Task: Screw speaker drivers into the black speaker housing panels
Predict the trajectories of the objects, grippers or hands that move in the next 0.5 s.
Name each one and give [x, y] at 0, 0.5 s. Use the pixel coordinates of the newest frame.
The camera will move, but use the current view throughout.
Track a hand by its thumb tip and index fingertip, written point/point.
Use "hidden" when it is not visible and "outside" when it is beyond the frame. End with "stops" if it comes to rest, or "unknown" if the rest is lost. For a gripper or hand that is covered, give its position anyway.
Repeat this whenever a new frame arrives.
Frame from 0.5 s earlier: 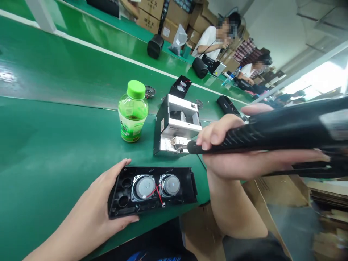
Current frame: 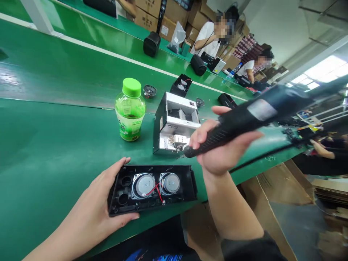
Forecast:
black speaker housing panel with two drivers: [153, 189] [146, 187]
left hand: [134, 203]/[122, 158] [143, 210]/[131, 159]
right hand: [270, 115]/[217, 109] [120, 251]/[115, 228]

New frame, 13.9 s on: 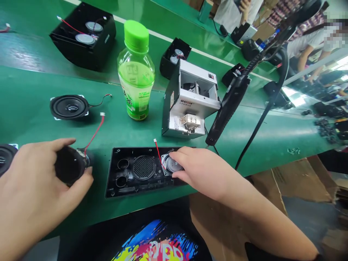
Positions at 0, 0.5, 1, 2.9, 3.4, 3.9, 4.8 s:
black electric screwdriver: [228, 107] [228, 107] [228, 107] [228, 107] [228, 107] [228, 108] [296, 113]
black speaker housing panel: [148, 171] [148, 171] [148, 171] [148, 171] [148, 171] [145, 172] [138, 173]
speaker driver with red wire: hidden [127, 197] [132, 215] hidden [143, 168] hidden hidden
right hand: [176, 174]/[173, 162] outside/[127, 171] [141, 253]/[129, 232] [177, 170]/[171, 168] [176, 171]/[171, 169] [224, 110]/[221, 102] [308, 106]/[251, 94]

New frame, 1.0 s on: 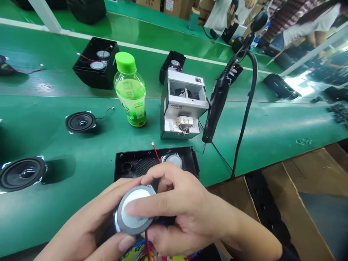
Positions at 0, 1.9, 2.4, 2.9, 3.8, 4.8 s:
black electric screwdriver: [215, 109] [215, 109] [215, 109] [215, 107] [272, 107] [272, 50]
speaker driver with red wire: [136, 210] hidden [146, 170] hidden hidden hidden
right hand: [140, 233]/[130, 215] [175, 169]/[170, 168] [174, 170]/[170, 168] [212, 109]/[211, 102] [280, 97]/[235, 92] unknown

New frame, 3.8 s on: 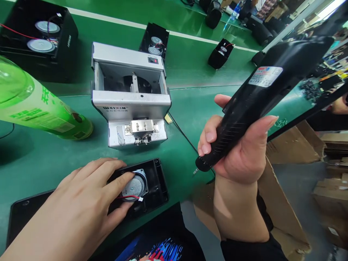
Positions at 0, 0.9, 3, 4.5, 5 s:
black speaker housing panel: [92, 207] [106, 197] [101, 199] [94, 202] [94, 202]
left hand: [118, 192]/[130, 180] [130, 194]/[137, 178] [133, 193]/[136, 179] stops

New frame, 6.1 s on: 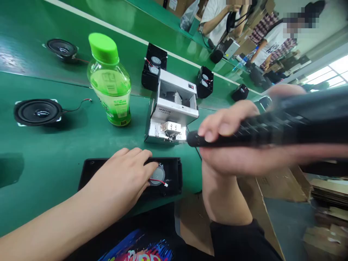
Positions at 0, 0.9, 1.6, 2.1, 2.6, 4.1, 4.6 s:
black electric screwdriver: [277, 123] [204, 144] [182, 140] [190, 133] [198, 127] [167, 208] [168, 258]
black speaker housing panel: [132, 177] [138, 177] [140, 177] [141, 175] [143, 176] [139, 175] [140, 177]
left hand: [145, 175]/[152, 172] [149, 199]/[153, 180] [151, 200]/[153, 181] [152, 198]/[154, 179] [134, 197]/[140, 182] [123, 182]/[129, 174] [124, 184]/[132, 174]

